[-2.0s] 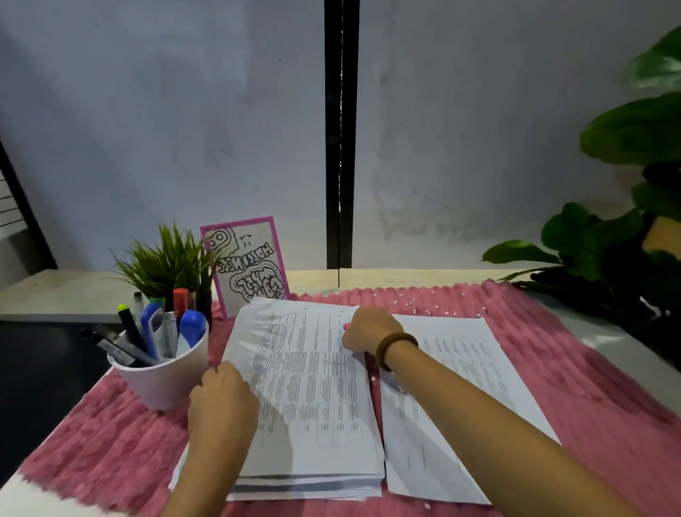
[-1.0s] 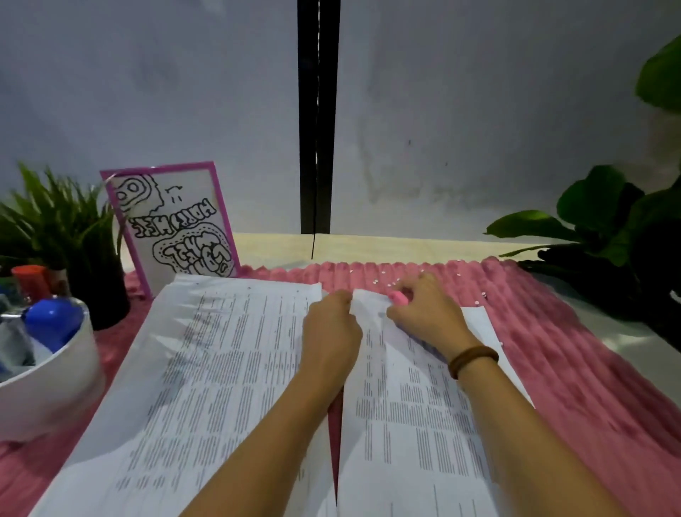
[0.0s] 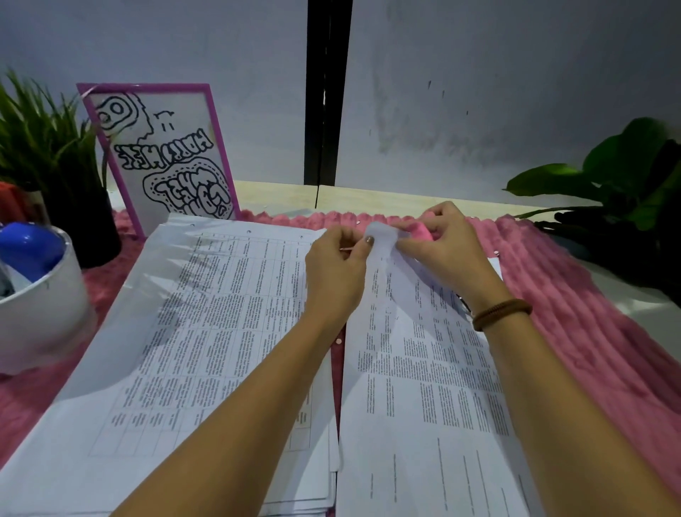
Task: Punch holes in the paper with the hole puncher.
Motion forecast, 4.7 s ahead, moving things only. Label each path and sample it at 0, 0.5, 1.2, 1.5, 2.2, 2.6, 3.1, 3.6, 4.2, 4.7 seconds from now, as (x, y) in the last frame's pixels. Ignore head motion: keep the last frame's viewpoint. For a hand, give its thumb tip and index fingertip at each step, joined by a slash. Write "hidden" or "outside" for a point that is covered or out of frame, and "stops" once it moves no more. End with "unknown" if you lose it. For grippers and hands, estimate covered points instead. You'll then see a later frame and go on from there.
pink-handled hole puncher: (424, 235) (426, 227) (434, 169) (420, 178) (424, 194) (434, 204) (481, 208) (488, 208) (482, 217) (497, 218)
printed paper sheet: (428, 368) (437, 374) (431, 370) (416, 372) (413, 373) (427, 378) (449, 379) (455, 378) (452, 378) (447, 373)
left hand: (368, 234)/(365, 240) (364, 227)/(365, 230) (369, 231)/(370, 232) (369, 229)/(370, 232) (371, 231)/(368, 235) (371, 231)/(370, 234) (367, 228)/(367, 228) (370, 227)/(368, 226) (399, 245)/(388, 239) (393, 251)/(396, 248)
right hand: (397, 237)/(396, 234) (400, 233)/(410, 229) (440, 124)/(449, 102) (441, 120)/(419, 128) (445, 137)/(432, 151) (458, 152)/(443, 164) (501, 160)/(488, 172) (510, 163)/(503, 174) (501, 177)/(505, 187) (521, 171)/(500, 174)

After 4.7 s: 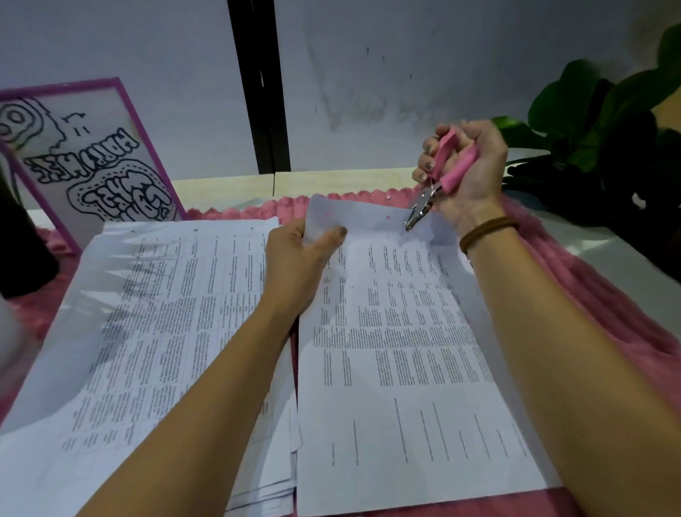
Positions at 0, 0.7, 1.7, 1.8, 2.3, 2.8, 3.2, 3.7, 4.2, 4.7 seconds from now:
pink-handled hole puncher: (439, 179) (476, 176) (467, 180) (472, 182) (532, 284) (535, 279) (612, 232) (592, 222) (336, 349) (283, 292)
printed paper sheet: (392, 339) (388, 340) (391, 341) (393, 340) (398, 329) (415, 278) (449, 146) (408, 140) (192, 341) (208, 334)
left hand: (341, 228)/(343, 224) (342, 224)/(341, 219) (343, 228)/(341, 231) (341, 229)/(341, 231) (336, 219)/(332, 215) (341, 252)/(348, 237) (319, 158)/(316, 158) (269, 170)/(277, 156) (32, 374)/(13, 348) (33, 374)/(56, 366)
right hand: (455, 128)/(437, 134) (495, 131)/(488, 140) (484, 130)/(458, 129) (486, 132)/(461, 130) (463, 246)/(469, 257) (493, 225)/(502, 233) (568, 138)/(544, 173) (540, 106)/(582, 138) (279, 308)/(272, 306) (278, 290)/(299, 286)

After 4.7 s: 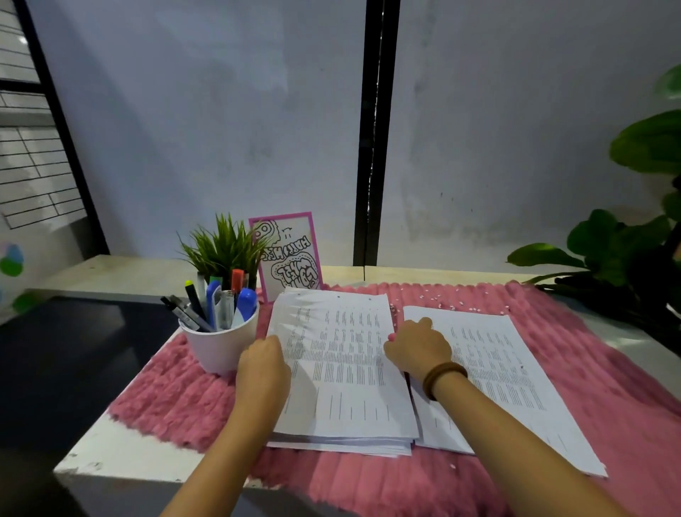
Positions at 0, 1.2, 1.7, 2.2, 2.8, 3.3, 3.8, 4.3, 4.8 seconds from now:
pink-handled hole puncher: (393, 339) (447, 308) (449, 307) (451, 309) (454, 303) (453, 290) (444, 305) (454, 289) (455, 287)
printed paper sheet: (492, 378) (492, 378) (492, 378) (492, 378) (459, 310) (435, 301) (438, 313) (473, 288) (478, 290)
left hand: (268, 357)/(275, 357) (409, 313)/(412, 297) (411, 321)/(412, 309) (410, 320)/(408, 309) (423, 316)/(418, 307) (425, 303)/(423, 298) (424, 321)/(426, 298) (427, 299)/(415, 292) (416, 294)/(422, 297)
right hand: (391, 336)/(402, 338) (441, 310)/(440, 316) (446, 313)/(454, 317) (448, 316)/(446, 319) (447, 311)/(446, 315) (440, 297)/(444, 303) (435, 312)/(431, 314) (434, 293)/(431, 284) (441, 289)/(441, 296)

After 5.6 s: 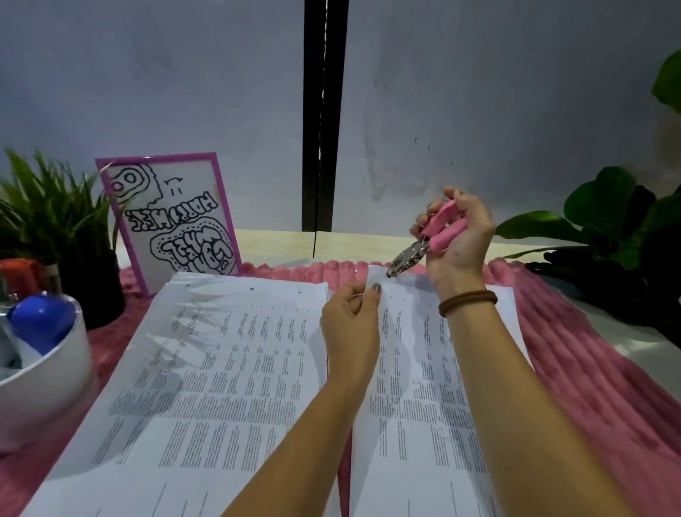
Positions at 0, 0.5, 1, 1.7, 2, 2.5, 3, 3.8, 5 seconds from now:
pink-handled hole puncher: (430, 239) (425, 245) (426, 253) (467, 257) (471, 261) (472, 263) (473, 265) (517, 275) (523, 274)
printed paper sheet: (420, 407) (423, 410) (424, 411) (428, 414) (429, 416) (429, 415) (431, 416) (435, 416) (440, 416)
left hand: (372, 283)/(376, 281) (374, 279)/(376, 288) (378, 280)/(378, 291) (369, 280)/(369, 290) (371, 280)/(369, 287) (372, 280)/(370, 288) (391, 298)/(387, 292) (392, 297)/(386, 286) (398, 307)/(396, 291)
right hand: (450, 195)/(440, 192) (440, 205)/(429, 203) (440, 215)/(443, 221) (478, 220)/(474, 221) (480, 222)/(481, 226) (484, 229)/(489, 234) (483, 227)/(483, 230) (534, 242)/(530, 244) (534, 249)/(521, 235)

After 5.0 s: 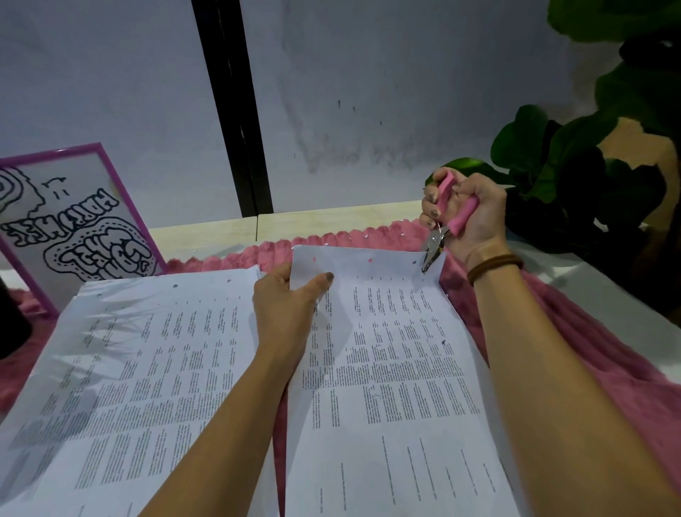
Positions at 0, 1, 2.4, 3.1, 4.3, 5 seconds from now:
pink-handled hole puncher: (444, 222) (541, 262) (511, 245) (275, 378) (346, 270) (345, 271)
printed paper sheet: (383, 373) (402, 208) (258, 168) (68, 495) (106, 387) (106, 387)
left hand: (329, 276)/(324, 260) (270, 149)/(273, 148) (98, 69)/outside (41, 372)/(58, 362) (287, 293)/(293, 282) (285, 293)/(289, 302)
right hand: (450, 195)/(438, 183) (494, 191)/(485, 190) (432, 129)/(481, 125) (263, 374)/(248, 364) (345, 280)/(345, 283) (339, 277)/(332, 274)

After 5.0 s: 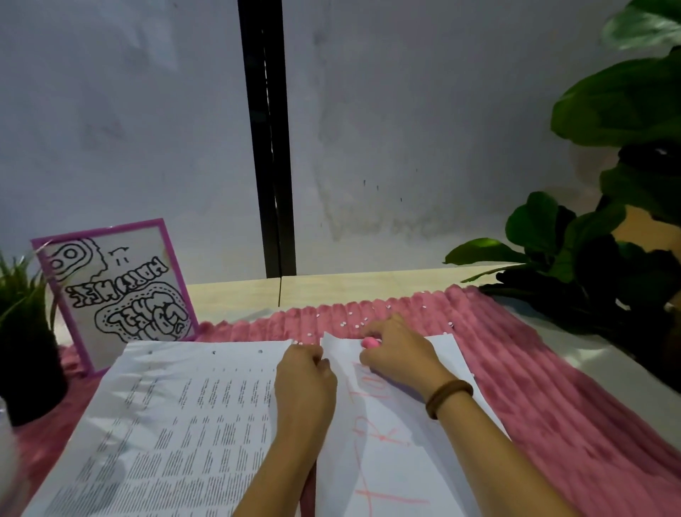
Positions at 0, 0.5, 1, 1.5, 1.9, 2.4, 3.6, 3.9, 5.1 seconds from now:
pink-handled hole puncher: (370, 343) (371, 344) (376, 338) (412, 311) (375, 269) (370, 280) (374, 295) (422, 293) (436, 301)
paper sheet with red writing: (399, 442) (405, 443) (396, 446) (397, 450) (382, 442) (382, 452) (382, 460) (386, 458) (400, 459)
left hand: (313, 364)/(318, 375) (333, 368)/(335, 348) (343, 357)/(330, 331) (330, 351)/(337, 329) (332, 345)/(335, 321) (332, 344)/(334, 320) (331, 346)/(333, 320) (327, 344)/(325, 321) (350, 351)/(351, 330)
right hand: (364, 349)/(357, 345) (363, 349)/(358, 337) (362, 348)/(357, 340) (387, 277)/(399, 248) (382, 221)/(370, 226) (378, 233)/(362, 242) (379, 256)/(372, 262) (431, 256)/(424, 262) (449, 263)/(437, 270)

